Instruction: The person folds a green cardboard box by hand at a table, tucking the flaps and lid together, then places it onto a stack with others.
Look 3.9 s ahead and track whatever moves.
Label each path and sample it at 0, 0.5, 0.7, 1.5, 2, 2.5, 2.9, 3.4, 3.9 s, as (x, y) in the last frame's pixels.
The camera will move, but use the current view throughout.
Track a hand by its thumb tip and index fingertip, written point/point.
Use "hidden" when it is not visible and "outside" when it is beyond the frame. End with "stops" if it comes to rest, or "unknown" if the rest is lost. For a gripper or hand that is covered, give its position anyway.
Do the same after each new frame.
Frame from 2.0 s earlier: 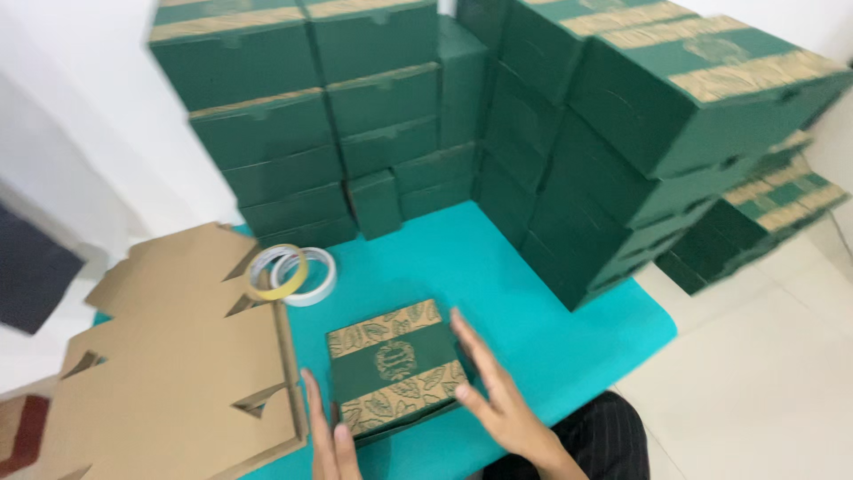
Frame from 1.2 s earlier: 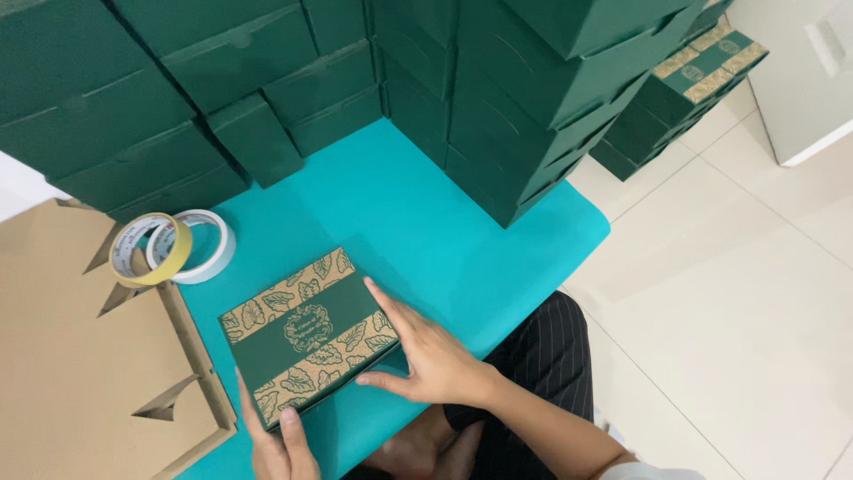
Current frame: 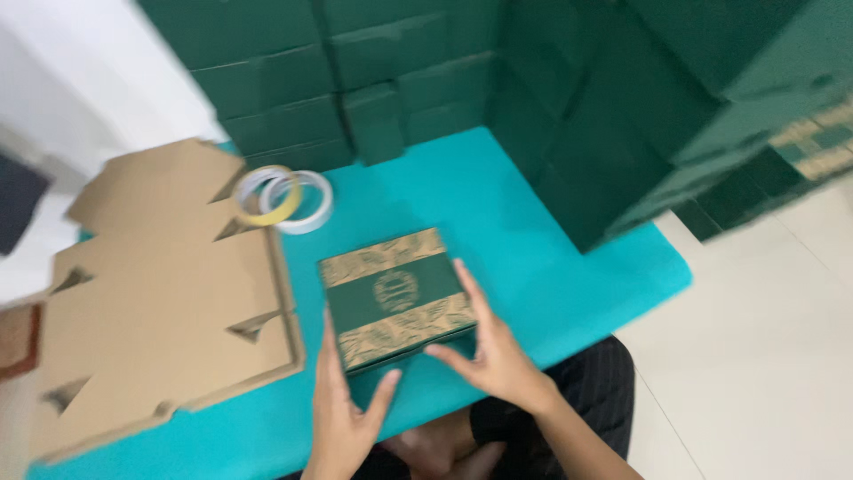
green box with leaf-patterned lid: (397, 297) outside outside outside outside hidden hidden hidden hidden
left hand: (395, 371)/(330, 313) (242, 68)/outside outside outside outside (112, 115)/(73, 68) (231, 358)/(238, 340) (285, 374)/(270, 320) (246, 347)/(251, 319)
right hand: (429, 349)/(458, 264) (356, 38)/outside outside outside outside unknown

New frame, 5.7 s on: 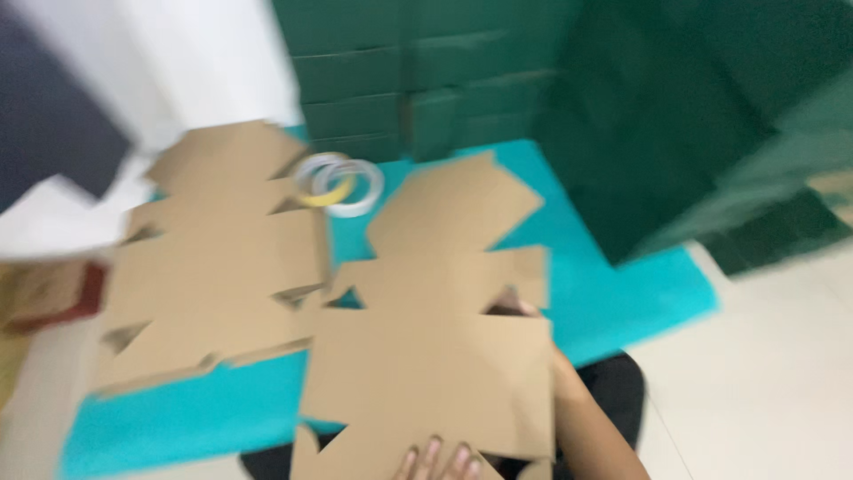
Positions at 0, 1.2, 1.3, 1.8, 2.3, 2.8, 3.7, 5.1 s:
flat die-cut cardboard box blank: (433, 327) (445, 295) (440, 294) (436, 277) (438, 277) (443, 278) (440, 299) (436, 279)
left hand: (471, 477)/(475, 461) (418, 425)/(430, 385) (413, 423)/(426, 385) (433, 368)/(397, 327) (448, 397)/(447, 369) (438, 422)/(445, 377) (409, 317)/(428, 314) (462, 382)/(443, 326)
right hand: (478, 298)/(460, 296) (529, 432)/(489, 376) (522, 415)/(488, 377) (494, 357)/(498, 329) (488, 355)/(484, 306) (466, 415)/(454, 378) (469, 411)/(468, 409) (433, 290)/(404, 220)

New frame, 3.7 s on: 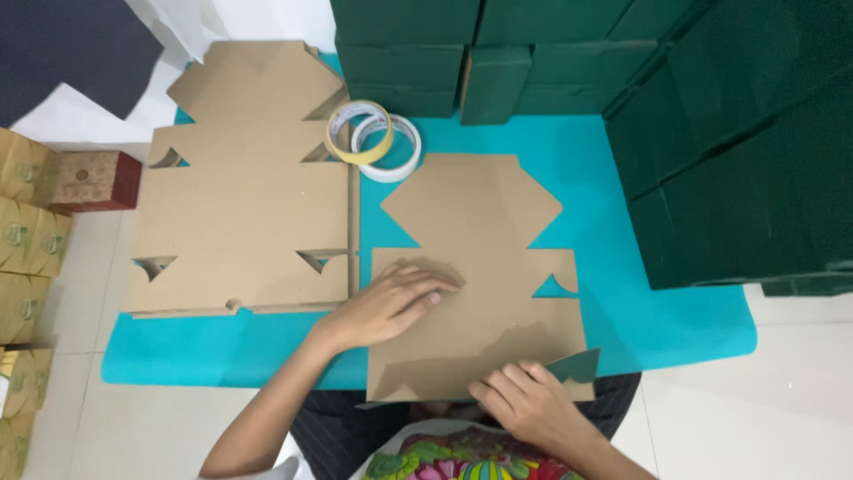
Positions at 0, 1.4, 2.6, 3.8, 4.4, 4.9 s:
flat die-cut cardboard box blank: (476, 293) (473, 266) (463, 263) (485, 290) (521, 301) (463, 254)
left hand: (439, 298)/(458, 293) (478, 363)/(470, 308) (451, 342)/(439, 311) (428, 338)/(452, 304) (515, 450)/(517, 362) (376, 246)/(348, 227)
right hand: (479, 391)/(478, 388) (465, 261)/(450, 182) (509, 276)/(508, 259) (555, 272)/(570, 243) (571, 391)/(572, 390) (499, 438)/(498, 355)

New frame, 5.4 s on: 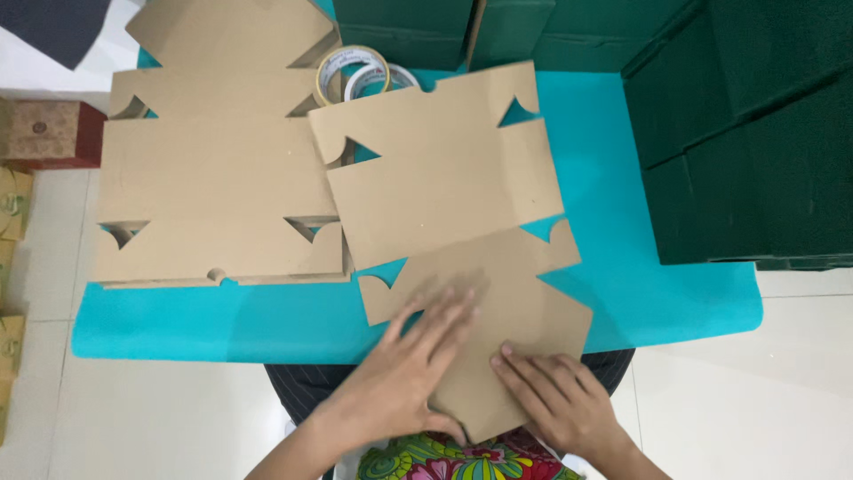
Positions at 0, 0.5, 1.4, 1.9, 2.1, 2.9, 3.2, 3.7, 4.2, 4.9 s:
flat die-cut cardboard box blank: (460, 243) (465, 258) (466, 228) (469, 226) (470, 224) (468, 226) (462, 227) (466, 227) (467, 248) (472, 200)
left hand: (466, 444)/(476, 313) (400, 392)/(446, 347) (423, 296)/(373, 261) (434, 310)/(457, 292) (445, 328)/(466, 323) (378, 334)/(411, 303) (377, 329)/(408, 307) (452, 218)/(439, 206) (446, 442)/(456, 423) (447, 353)/(441, 345)
right hand: (523, 403)/(499, 361) (572, 416)/(548, 357) (531, 306)/(578, 275) (528, 307)/(485, 301) (529, 306)/(478, 322) (580, 321)/(525, 312) (578, 322)/(526, 316) (488, 229)/(486, 204) (511, 431)/(500, 416) (487, 348)/(483, 342)

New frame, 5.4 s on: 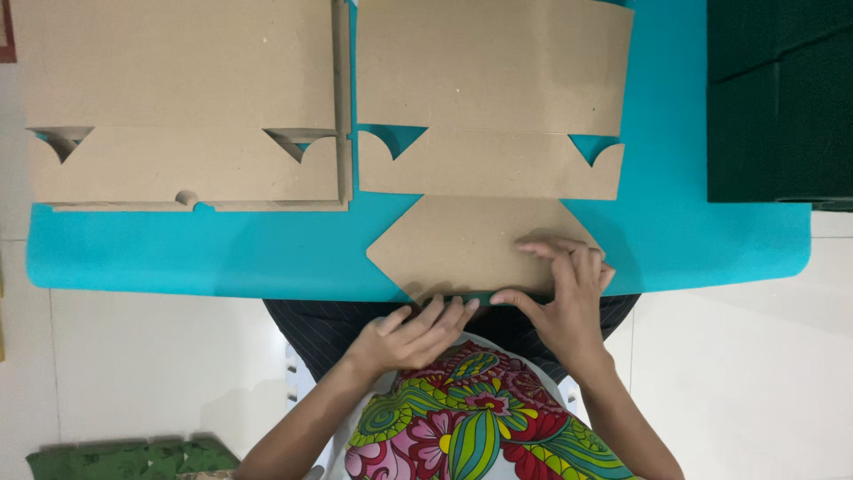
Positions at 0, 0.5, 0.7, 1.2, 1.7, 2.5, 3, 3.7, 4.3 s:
flat die-cut cardboard box blank: (489, 136) (487, 139) (485, 134) (493, 132) (493, 158) (460, 222) (452, 222) (512, 224) (508, 239)
left hand: (459, 321)/(468, 316) (456, 311)/(470, 301) (456, 307)/(470, 297) (458, 324)/(464, 311) (437, 353)/(473, 331) (308, 365)/(324, 364) (290, 394)/(311, 378) (333, 198)/(339, 196) (334, 315)/(352, 271)
right hand: (488, 297)/(525, 246) (507, 303)/(488, 303) (517, 289)/(483, 279) (548, 311)/(521, 304) (554, 303)/(551, 279) (465, 447)/(442, 348) (528, 11)/outside (674, 130)/(678, 116) (469, 43)/outside

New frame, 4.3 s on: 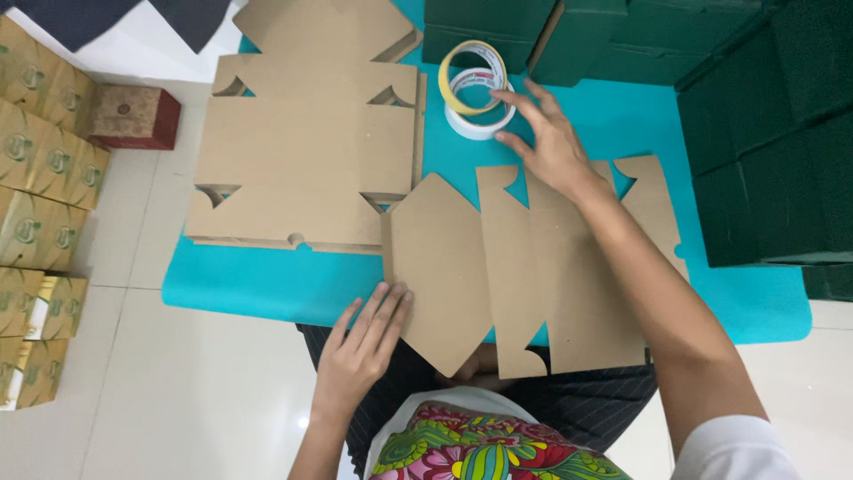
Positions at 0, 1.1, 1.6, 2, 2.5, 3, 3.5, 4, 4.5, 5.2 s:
flat die-cut cardboard box blank: (533, 271) (560, 263) (564, 265) (568, 261) (559, 260) (522, 252) (528, 255) (531, 257) (522, 255) (509, 243)
left hand: (393, 328)/(408, 294) (441, 333)/(431, 326) (442, 316)/(431, 310) (431, 327)/(451, 321) (428, 336)/(450, 318) (477, 345)/(480, 320) (485, 321)/(481, 323) (492, 346)/(488, 335) (477, 331)/(480, 321) (514, 341)/(508, 304)
right hand: (499, 136)/(495, 93) (487, 331)/(477, 324) (482, 321)/(500, 279) (468, 323)/(491, 275) (477, 329)/(495, 273) (508, 364)/(496, 317) (515, 317)/(542, 269) (505, 330)/(544, 267) (519, 333)/(535, 289) (572, 346)/(568, 313)

